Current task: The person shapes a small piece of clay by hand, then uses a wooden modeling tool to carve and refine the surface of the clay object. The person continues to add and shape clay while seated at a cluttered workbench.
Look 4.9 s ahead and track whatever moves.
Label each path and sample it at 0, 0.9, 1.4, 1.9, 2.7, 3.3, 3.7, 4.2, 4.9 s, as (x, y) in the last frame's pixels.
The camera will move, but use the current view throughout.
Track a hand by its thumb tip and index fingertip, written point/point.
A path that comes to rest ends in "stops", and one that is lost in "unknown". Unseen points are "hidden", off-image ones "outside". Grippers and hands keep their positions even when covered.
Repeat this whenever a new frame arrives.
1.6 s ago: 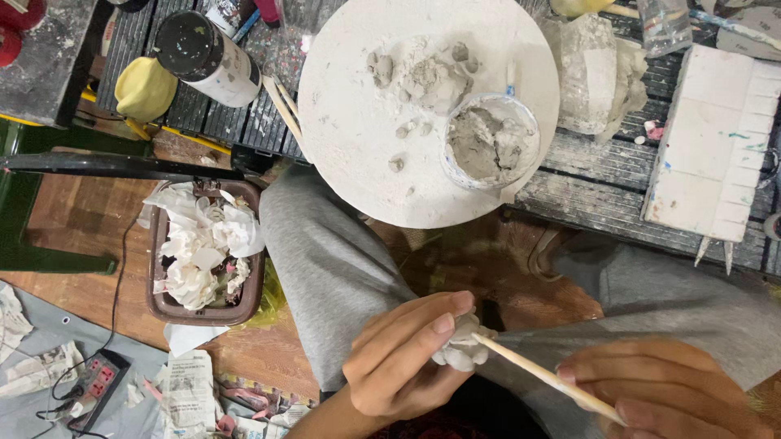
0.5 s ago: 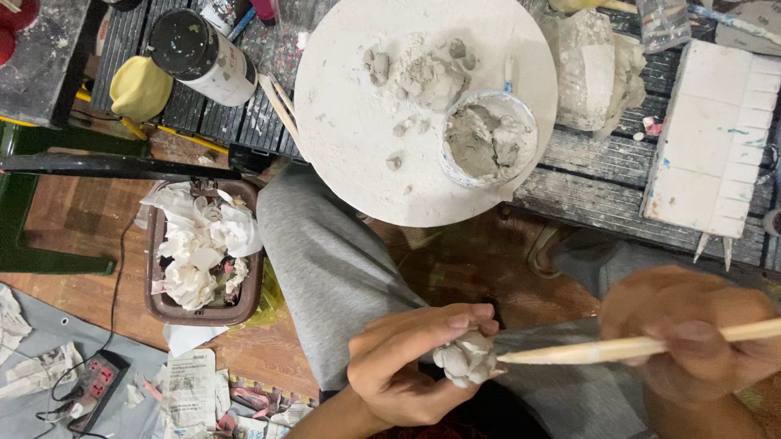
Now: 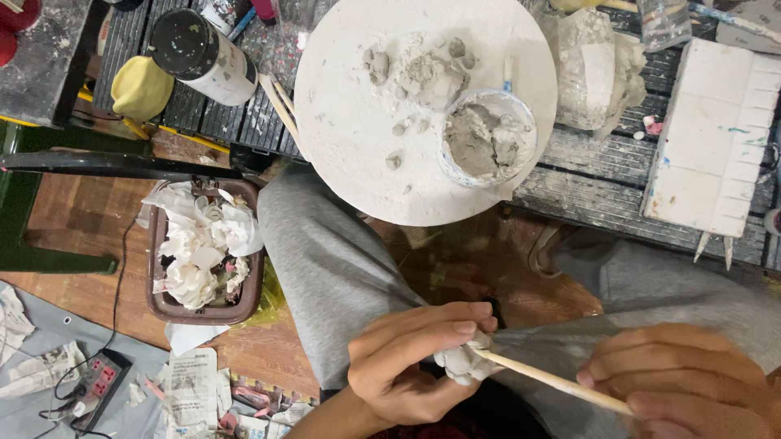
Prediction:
small gray clay figure: (465, 357) (478, 355) (473, 350) (472, 361) (458, 348) (454, 331) (448, 306) (455, 318) (468, 338)
wooden modeling tool: (604, 401) (622, 398) (610, 397) (649, 388) (660, 191) (552, 166) (670, 243) (637, 328) (612, 282)
left hand: (485, 357)/(468, 321) (495, 362)/(481, 319) (495, 362)/(467, 325) (500, 362)/(479, 333) (474, 366)/(472, 323) (479, 357)/(464, 312) (466, 326)/(452, 288) (477, 346)/(459, 296) (481, 373)/(477, 314)
right hand: (623, 408)/(618, 394) (620, 393)/(621, 385) (619, 398)/(619, 384) (681, 378)/(656, 362) (639, 190)/(649, 180) (530, 174)/(545, 146) (685, 247)/(689, 236) (633, 329)/(635, 315) (616, 265)/(603, 263)

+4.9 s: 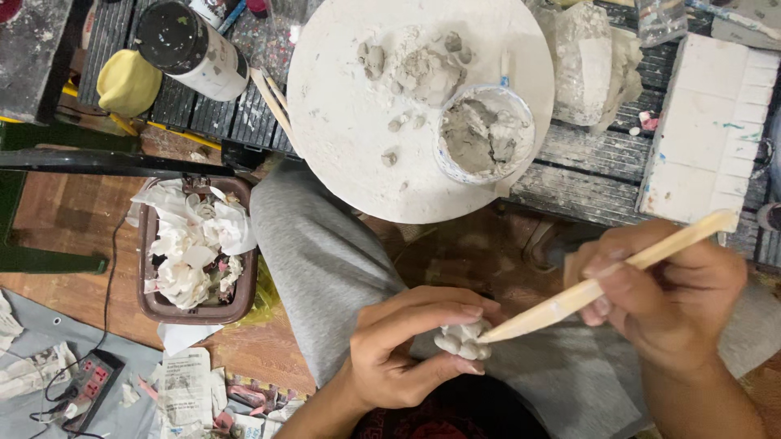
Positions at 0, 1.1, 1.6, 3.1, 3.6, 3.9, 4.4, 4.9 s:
wooden modeling tool: (607, 279) (634, 338) (629, 383) (617, 388) (608, 386) (625, 389) (628, 378) (623, 367)
left hand: (477, 372)/(472, 313) (491, 371)/(473, 317) (485, 384)/(471, 321) (487, 351)/(474, 315) stops
right hand: (610, 262)/(597, 260) (640, 327)/(637, 318) (635, 400)/(639, 387) (629, 393)/(624, 380) (612, 380)/(608, 377) (631, 385)/(617, 375) (633, 367)/(626, 366) (629, 370)/(626, 352)

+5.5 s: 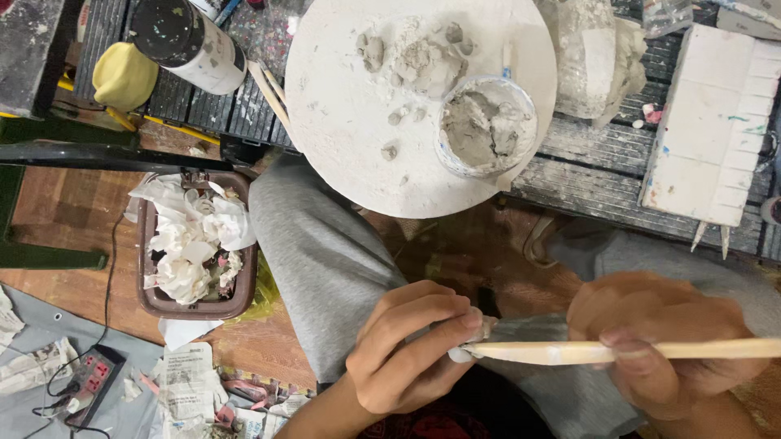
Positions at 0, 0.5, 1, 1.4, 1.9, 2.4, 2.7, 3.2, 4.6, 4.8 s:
wooden modeling tool: (626, 351) (630, 363) (626, 352) (591, 388) (621, 368) (630, 343) (636, 351) (649, 351) (638, 295) (643, 317)
left hand: (492, 337)/(468, 316) (480, 332)/(471, 318) (478, 341)/(452, 312) (485, 341)/(455, 306) (486, 349)/(439, 320) (487, 354)/(445, 301) (487, 365)/(447, 300) (480, 390)/(440, 314) (489, 358)/(467, 308) (485, 350)/(470, 302)
right hand: (626, 340)/(629, 327) (645, 359)/(641, 340) (646, 347)/(634, 337) (600, 395)/(603, 377) (649, 370)/(632, 353) (640, 342)/(631, 321) (671, 362)/(641, 338) (686, 369)/(666, 350) (643, 290)/(629, 276) (648, 304)/(632, 288)

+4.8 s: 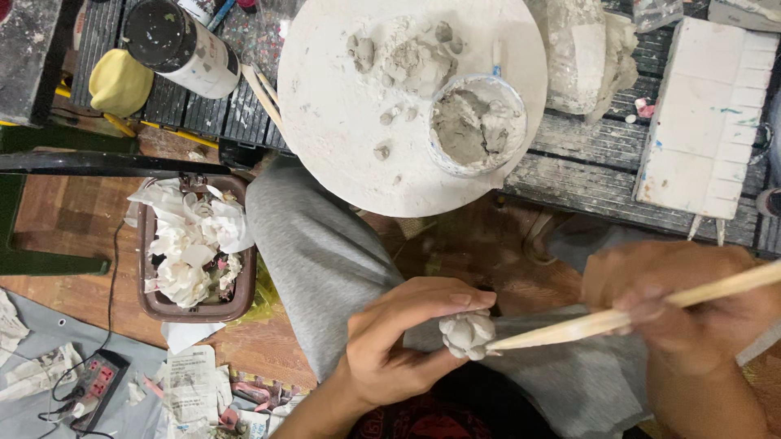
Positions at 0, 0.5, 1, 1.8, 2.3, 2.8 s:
small gray clay figure: (466, 333) (468, 338) (469, 364) (474, 360) (478, 371) (462, 373)
wooden modeling tool: (641, 312) (627, 313) (595, 293) (644, 320) (621, 323) (597, 304)
left hand: (482, 347)/(465, 299) (484, 350)/(470, 310) (471, 375)/(447, 359) (461, 366)/(462, 370) (464, 395)/(487, 401) (449, 397)/(441, 388)
right hand: (645, 299)/(629, 284) (627, 308)/(614, 293) (602, 278)/(586, 271) (635, 306)/(624, 303) (596, 321)/(600, 316) (605, 280)/(589, 280)

